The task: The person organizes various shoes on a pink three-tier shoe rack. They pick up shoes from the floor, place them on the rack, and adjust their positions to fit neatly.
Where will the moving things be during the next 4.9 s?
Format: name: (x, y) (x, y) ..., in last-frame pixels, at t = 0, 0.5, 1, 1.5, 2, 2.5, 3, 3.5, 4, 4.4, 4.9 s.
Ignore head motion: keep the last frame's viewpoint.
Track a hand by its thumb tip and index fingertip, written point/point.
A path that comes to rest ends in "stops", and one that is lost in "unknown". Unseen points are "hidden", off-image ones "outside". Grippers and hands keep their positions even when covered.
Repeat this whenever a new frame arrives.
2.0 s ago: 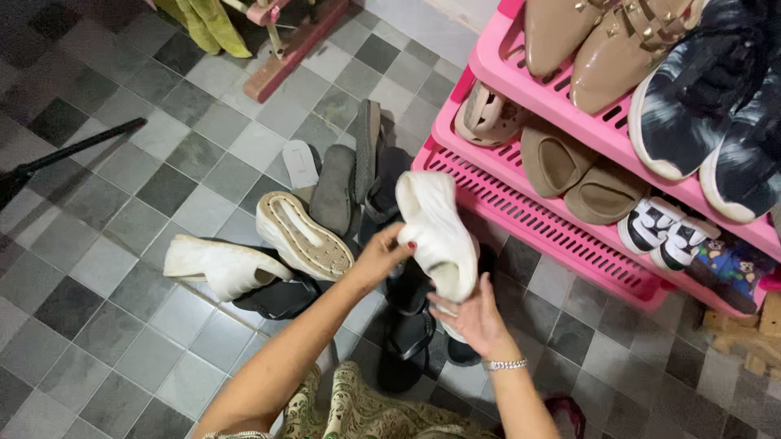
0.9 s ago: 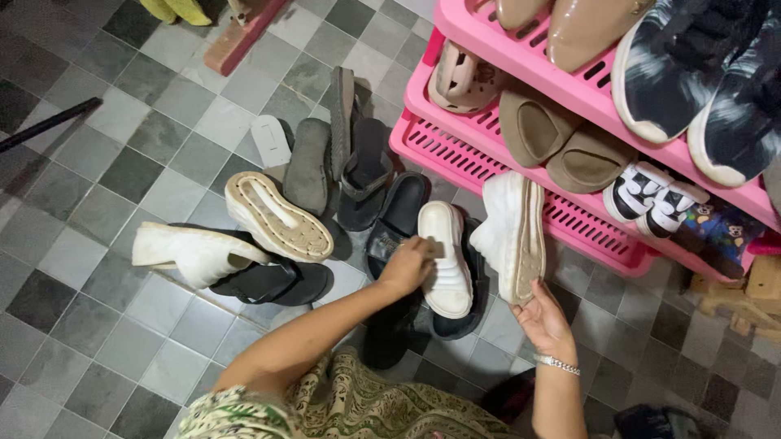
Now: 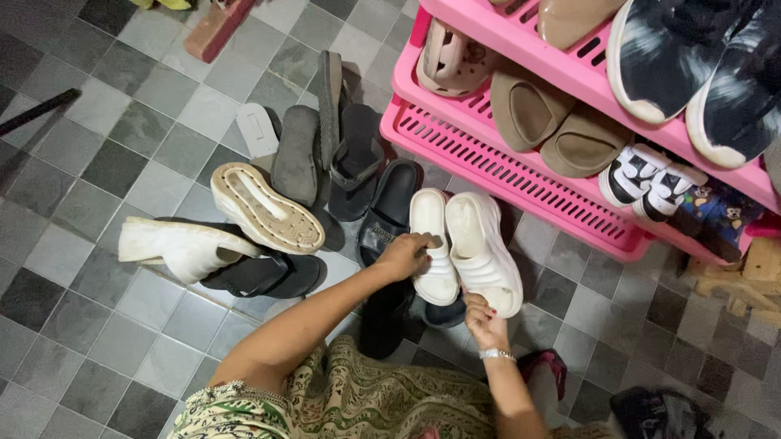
white platform slide sandal: (484, 252) (493, 252) (402, 225) (398, 222) (386, 227) (402, 216) stops
white platform slide sandal: (432, 246) (415, 227) stops
cream platform slide sandal: (267, 209) (267, 209) (267, 209) (267, 213) (267, 202) (295, 186) (337, 207) (337, 207) (337, 207) (337, 207) (324, 209)
cream platform slide sandal: (183, 246) (183, 246) (183, 246) (183, 246) (183, 246) (183, 246) (183, 246) (171, 242) (267, 220) (265, 220) (260, 227)
left hand: (427, 257)/(432, 244) (402, 226)/(404, 219) (265, 242)/(230, 238) (295, 238)/(275, 241) (259, 225)/(256, 225) (318, 222)/(311, 211) (301, 230)/(279, 208) (189, 254)/(172, 259) (271, 246)/(270, 232) (283, 247)/(266, 223) (329, 248)/(321, 228)
right hand: (484, 289)/(481, 294) (492, 288)/(493, 301) (413, 267)/(418, 273) (442, 267)/(434, 274) (404, 276)/(419, 261) (418, 270)/(424, 257) (425, 270)/(433, 253) stops

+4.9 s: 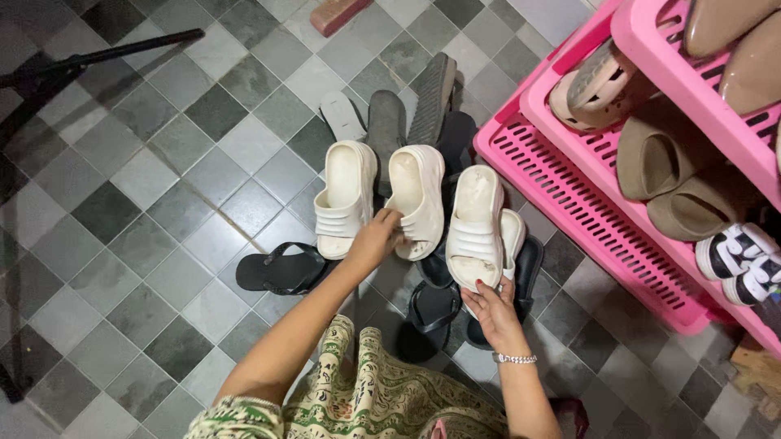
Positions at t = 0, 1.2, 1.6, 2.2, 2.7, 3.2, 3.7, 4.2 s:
white platform slide sandal: (475, 228) (513, 263) (496, 236) (485, 230) (526, 249) (535, 265) (489, 284) (489, 284)
cream platform slide sandal: (416, 201) (403, 178) stops
cream platform slide sandal: (344, 199) (352, 187) (341, 198) (341, 198) (344, 182) (327, 168) (452, 208) (497, 236)
left hand: (401, 239)/(401, 218) (357, 209)/(357, 191) (444, 258)/(442, 235) (474, 305)/(435, 226) (371, 202)/(364, 187) (345, 201)/(338, 186) (426, 228)/(433, 216) (440, 247)/(434, 216)
right hand: (480, 285)/(491, 273) (529, 286)/(534, 276) (517, 275)/(519, 267) (501, 277)/(499, 265) (526, 289)/(533, 269) (515, 311)/(551, 283) (498, 265)/(451, 263) (520, 282)/(507, 266)

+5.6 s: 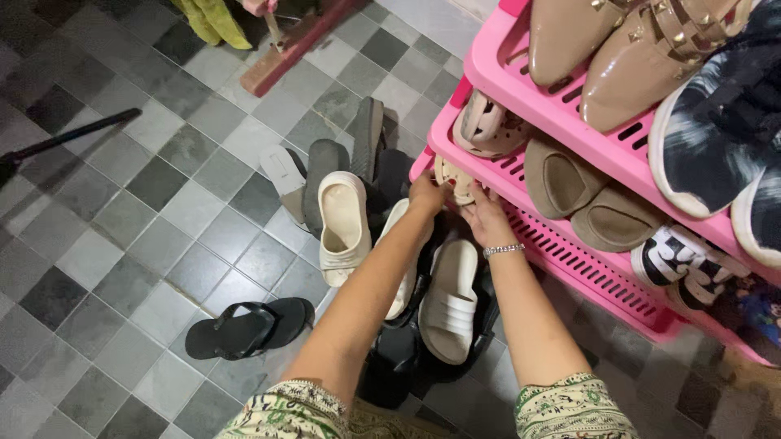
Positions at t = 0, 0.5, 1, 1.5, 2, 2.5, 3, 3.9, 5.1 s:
white platform slide sandal: (449, 301) (445, 296) (493, 294) (555, 263) (540, 250) (519, 236) (506, 219) stops
left hand: (452, 184)/(441, 177) (443, 179)/(441, 177) (440, 188)/(439, 184) (445, 186)/(439, 186) (443, 187)/(435, 186) (445, 188)/(437, 186) (445, 189)/(435, 185) (456, 195)/(438, 183) (422, 184)/(414, 168)
right hand: (474, 184)/(481, 174) (450, 332)/(466, 323) (506, 328)/(504, 319) (551, 282)/(572, 280) (538, 254)/(539, 246) (522, 246)/(532, 238) (516, 220)/(530, 208) (514, 214)/(528, 206) (513, 213)/(526, 202)

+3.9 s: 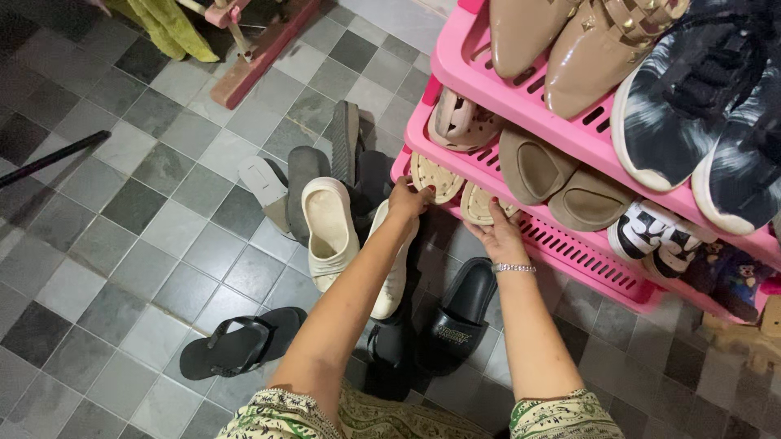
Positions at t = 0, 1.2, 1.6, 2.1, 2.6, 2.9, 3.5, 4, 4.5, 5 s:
white platform slide sandal: (393, 265) (393, 265) (393, 265) (384, 257) (414, 289) (425, 298) (434, 304) stops
cream platform slide sandal: (330, 232) (330, 232) (331, 234) (328, 231) (328, 231) (328, 231) (336, 230) (409, 260) (451, 290) (451, 290)
left hand: (434, 189)/(416, 178) (399, 180)/(390, 165) (347, 208)/(348, 201) (382, 275)/(382, 241) (439, 296)/(432, 272) (445, 306)/(450, 279) (331, 239)/(309, 224) (391, 268)/(408, 253) (435, 244)/(424, 236) (450, 204)/(476, 186)
right hand: (491, 203)/(505, 194) (490, 202)/(503, 190) (488, 202)/(498, 196) (496, 215)/(506, 202) (497, 217)/(500, 205) (499, 217)/(502, 203) (499, 216)/(501, 204) (501, 215)/(502, 207) (494, 221)/(493, 207) (488, 223)/(495, 214)

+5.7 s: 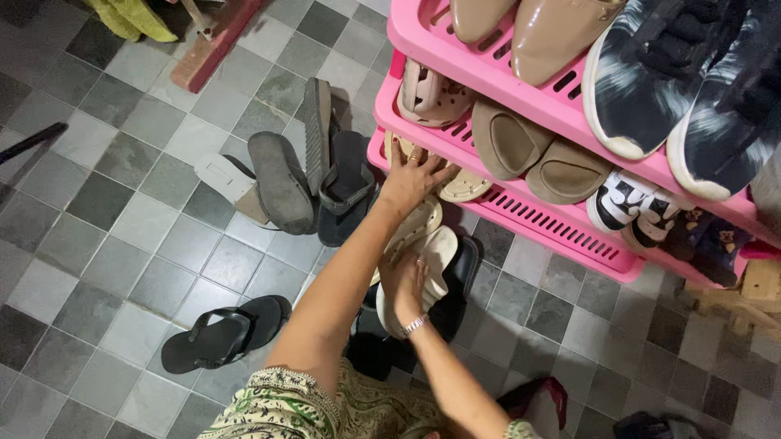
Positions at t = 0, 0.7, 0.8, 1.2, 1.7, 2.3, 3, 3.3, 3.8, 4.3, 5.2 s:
white platform slide sandal: (464, 185) (463, 183) (462, 186) (463, 184) (463, 188) (460, 187) (464, 189) (451, 177) (445, 180) stops
white platform slide sandal: (427, 271) (427, 271) (427, 271) (427, 271) (427, 271) (427, 271) (427, 271) (427, 271) (427, 271) (427, 271) (472, 298)
cream platform slide sandal: (409, 232) (365, 225) (376, 227) (415, 262) (544, 266) (511, 213) (512, 211) (509, 211) (514, 213) (518, 214) (521, 215)
cream platform slide sandal: (402, 149) (399, 148) (399, 150) (398, 148) (403, 154) (401, 151) (401, 159) (409, 163) stops
left hand: (433, 181)/(458, 163) (432, 179)/(456, 163) (433, 179)/(456, 162) (433, 177)/(455, 163) (432, 180)/(451, 164) (431, 182)/(453, 163) (440, 208)/(460, 166) (465, 196)/(490, 173) (482, 205)/(511, 192) stops
right hand: (390, 264)/(411, 253) (375, 240)/(373, 227) (350, 256)/(355, 237) (446, 281)/(437, 271) (602, 306)/(584, 296) (519, 220)/(535, 208) (520, 213)/(534, 205) (511, 216)/(531, 207) (518, 208)/(530, 198) (519, 210)/(528, 199) (476, 318)/(466, 313)

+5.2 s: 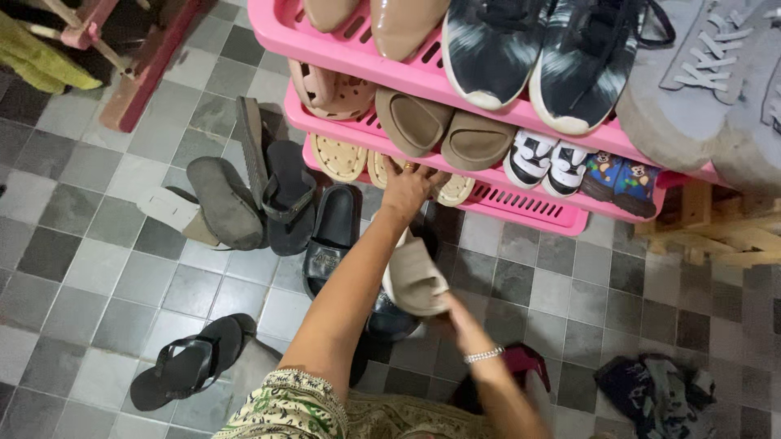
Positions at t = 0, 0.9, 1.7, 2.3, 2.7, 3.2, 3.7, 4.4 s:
white platform slide sandal: (415, 273) (471, 272) (464, 259) (512, 251) (495, 203) (492, 200) stops
left hand: (426, 184)/(447, 168) (424, 187)/(442, 169) (427, 188)/(445, 168) (427, 185)/(443, 169) (426, 187)/(444, 167) (430, 196)/(445, 168) (465, 216)/(491, 197) (467, 217)/(491, 197)
right hand: (441, 294)/(434, 291) (487, 296)/(483, 299) (458, 288)/(441, 294) (515, 293)/(502, 278) (513, 200)/(510, 198) (510, 193)/(509, 191) (515, 190)/(528, 184) (511, 195)/(519, 191)

